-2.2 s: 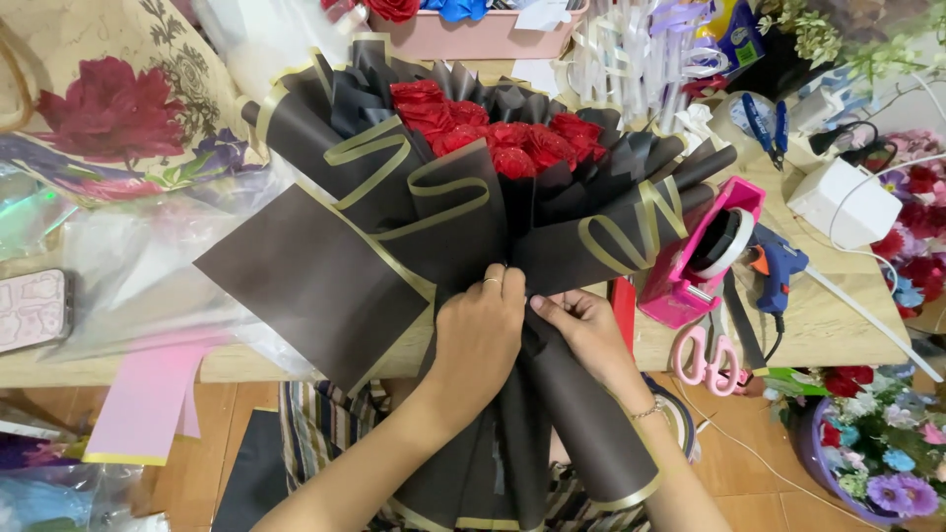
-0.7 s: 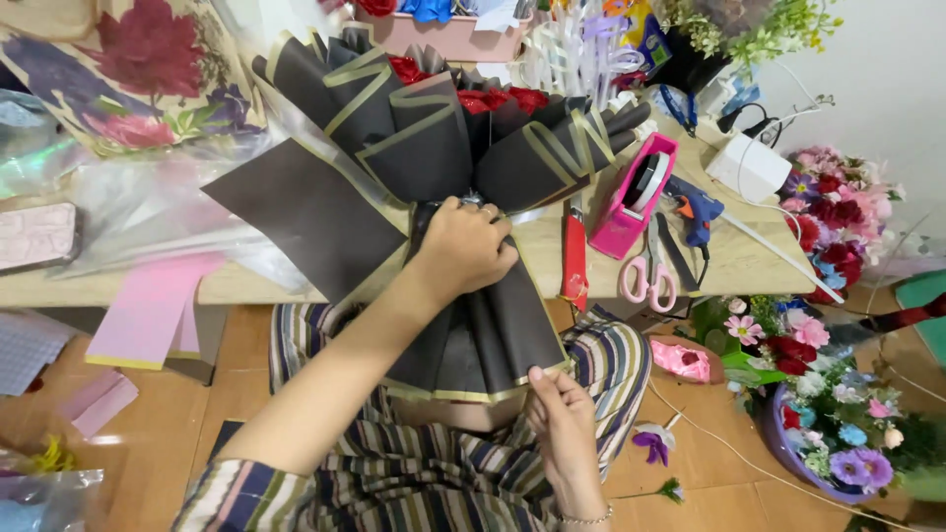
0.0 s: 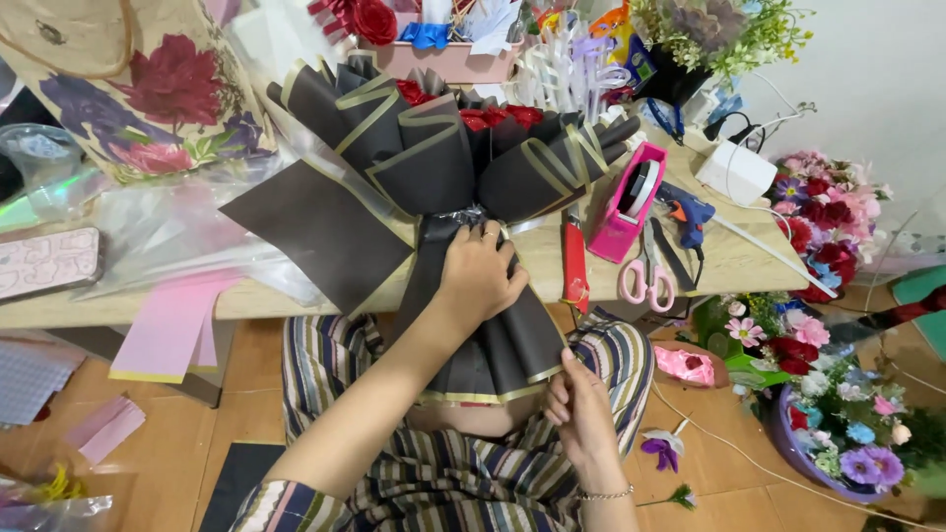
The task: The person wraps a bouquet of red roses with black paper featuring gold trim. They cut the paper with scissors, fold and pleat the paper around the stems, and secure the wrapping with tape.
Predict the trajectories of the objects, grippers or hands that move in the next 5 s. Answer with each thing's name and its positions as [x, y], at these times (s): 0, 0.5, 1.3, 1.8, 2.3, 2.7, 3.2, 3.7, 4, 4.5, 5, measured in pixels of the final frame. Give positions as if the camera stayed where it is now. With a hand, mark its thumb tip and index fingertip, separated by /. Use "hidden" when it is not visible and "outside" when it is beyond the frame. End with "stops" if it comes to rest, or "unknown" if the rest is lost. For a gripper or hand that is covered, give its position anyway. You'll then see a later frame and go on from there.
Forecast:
right hand: [564, 350]/[569, 387] [568, 366]/[561, 384] [645, 222]/[645, 224] [641, 206]/[647, 211] [642, 222]/[642, 230] [627, 232]/[632, 232] [622, 272]/[626, 270] [616, 281]/[622, 286] [623, 282]/[626, 294] [606, 287]/[596, 291] [604, 295]/[610, 290]

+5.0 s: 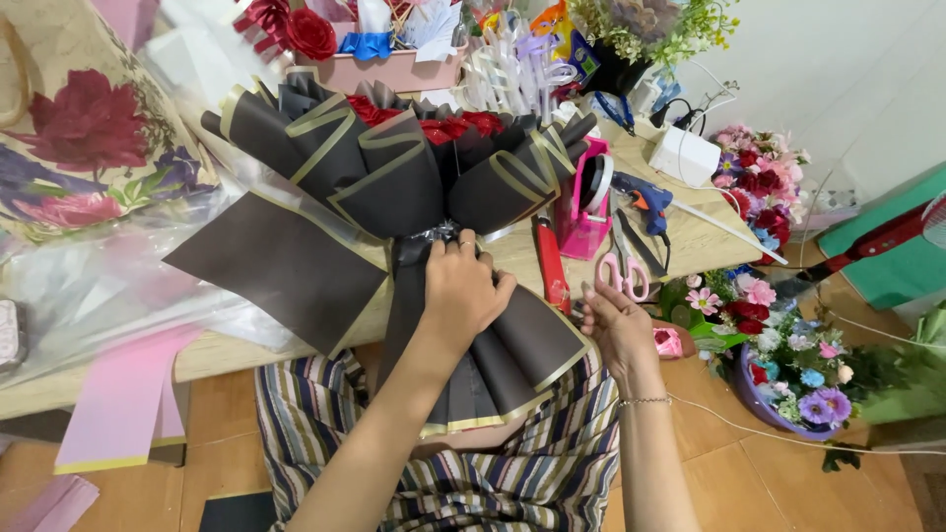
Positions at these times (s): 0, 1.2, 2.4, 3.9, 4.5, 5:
strip of clear tape: hidden [599, 228] [464, 227] [442, 228] [473, 242] [484, 237]
right hand: [586, 291]/[590, 284] [593, 245]/[595, 251] [483, 230]/[478, 240] [459, 233]/[454, 235] [498, 253]/[500, 247] [507, 243]/[511, 244]

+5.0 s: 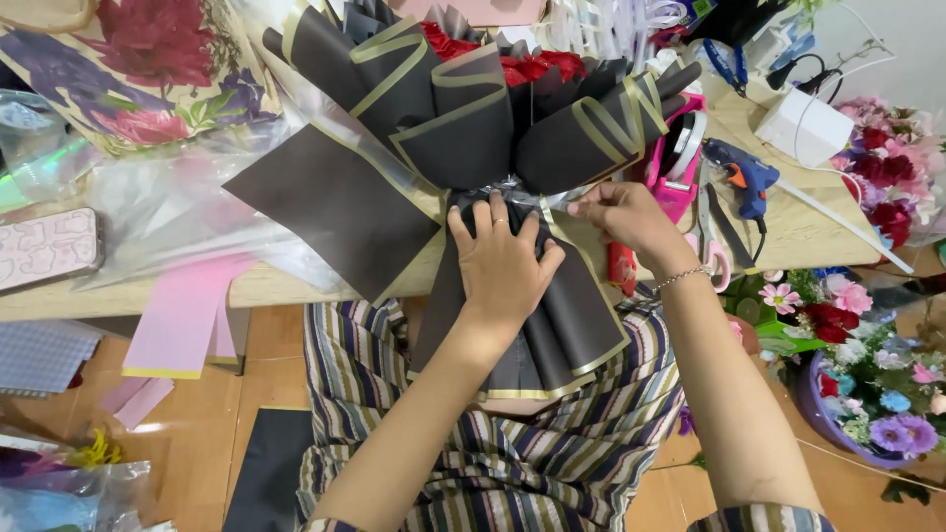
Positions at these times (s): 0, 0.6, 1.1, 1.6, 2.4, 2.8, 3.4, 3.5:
left hand: [548, 242]/[531, 216] [547, 245]/[531, 218] [547, 247]/[533, 219] [552, 234]/[529, 198] [411, 255]/[435, 245] [474, 413]/[459, 371] [469, 380]/[454, 346] [468, 383]/[447, 344]
right hand: [573, 212]/[576, 213] [557, 211]/[566, 217] [546, 214]/[554, 217] [546, 215]/[553, 218] [550, 210]/[558, 217] [560, 212]/[554, 212] [566, 214]/[556, 199] [564, 214]/[554, 198]

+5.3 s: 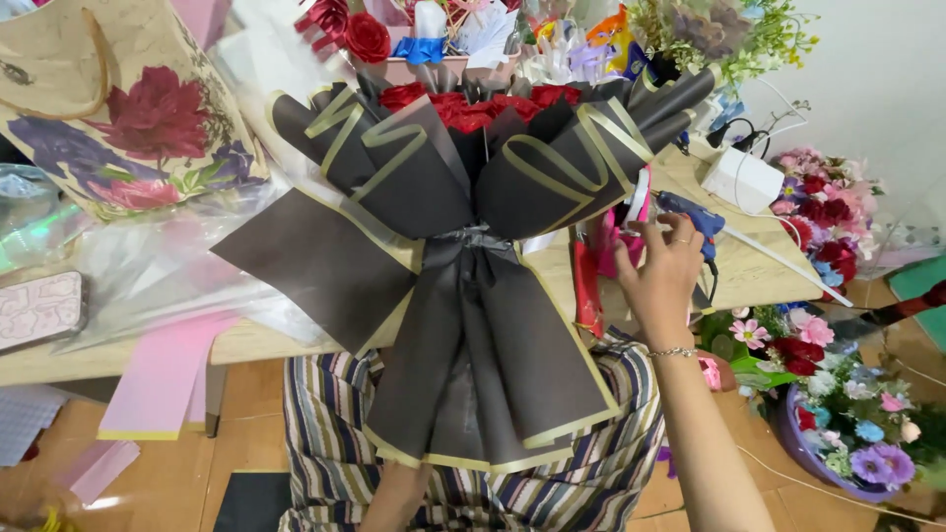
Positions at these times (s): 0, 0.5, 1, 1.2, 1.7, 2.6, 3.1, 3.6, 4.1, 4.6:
red rose bouquet in black wrapping: hidden hidden hidden [467, 227] [481, 240] [487, 232] [489, 230] [489, 233] stops
right hand: [624, 247]/[634, 232] [579, 284]/[565, 274] [612, 315]/[596, 303] [667, 386]/[654, 379] [635, 417]/[638, 402] [625, 405]/[619, 410] [657, 360]/[657, 380] [669, 329]/[628, 349] [695, 361]/[683, 375] [747, 399]/[742, 414]

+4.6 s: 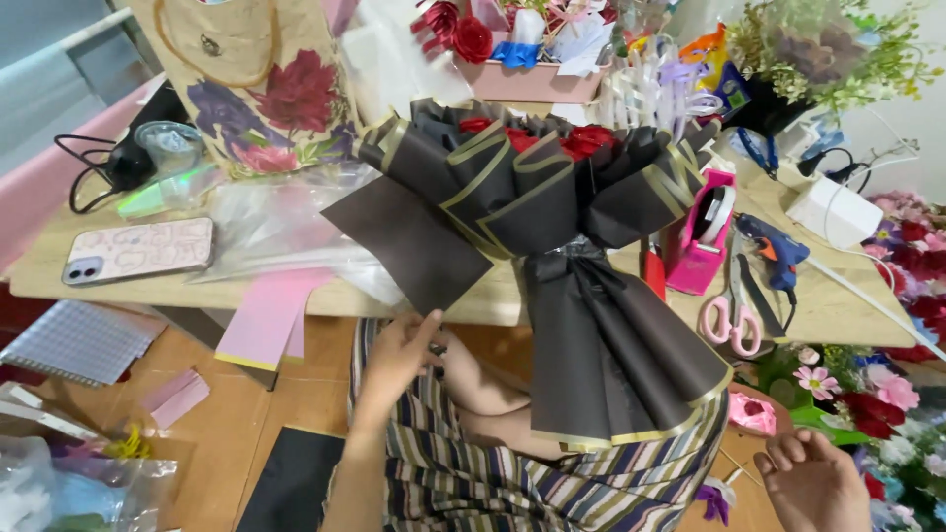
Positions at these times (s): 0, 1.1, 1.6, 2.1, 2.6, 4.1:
black paper sheet with gold trim: [409, 245] [617, 452] [612, 393] [583, 426] [576, 416] [529, 368]
left hand: [435, 310]/[435, 325] [506, 397]/[551, 389] [517, 382]/[537, 361] [491, 388]/[572, 365] [528, 348]/[535, 338] [540, 337]/[550, 287]
right hand: [816, 426]/[808, 440] [672, 526]/[660, 476] [654, 489]/[705, 525] [671, 475]/[648, 447] [665, 497]/[628, 458] outside/[585, 504]

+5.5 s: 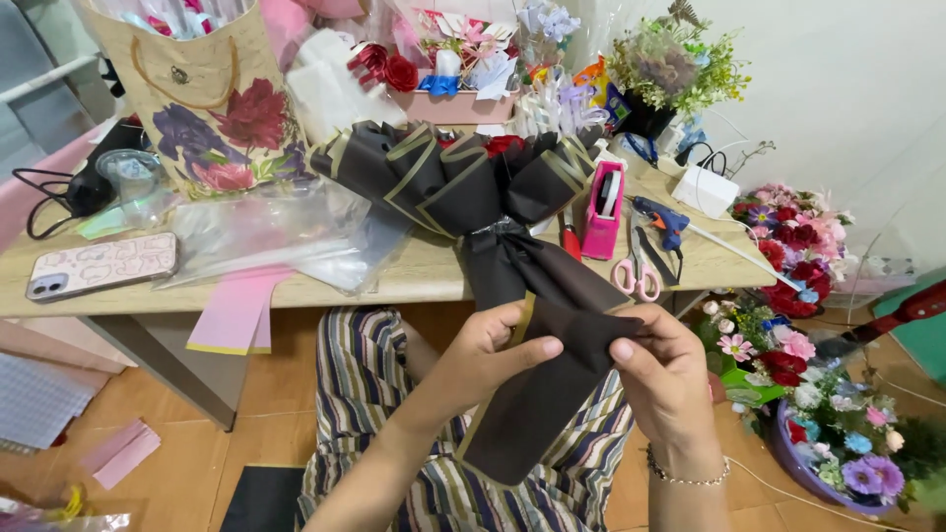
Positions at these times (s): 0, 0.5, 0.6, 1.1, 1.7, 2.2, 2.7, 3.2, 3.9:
black paper sheet with gold trim: [544, 387] [522, 365] [524, 334] [467, 301] [486, 275] [496, 300] [506, 295] [487, 302] [479, 288]
left hand: [559, 345]/[568, 336] [536, 314]/[546, 309] [522, 301]/[532, 291] [465, 252]/[474, 246] [486, 251]/[498, 248] [509, 267]/[526, 268] [528, 271]/[505, 285] [519, 255]/[512, 267] [492, 227]/[488, 236]
right hand: [617, 345]/[612, 329] [573, 318]/[571, 307] [557, 308]/[552, 296] [476, 353]/[462, 330] [561, 331]/[549, 318] [561, 275]/[558, 276] [546, 267]/[541, 268] [521, 247]/[519, 232] [508, 212]/[512, 215]

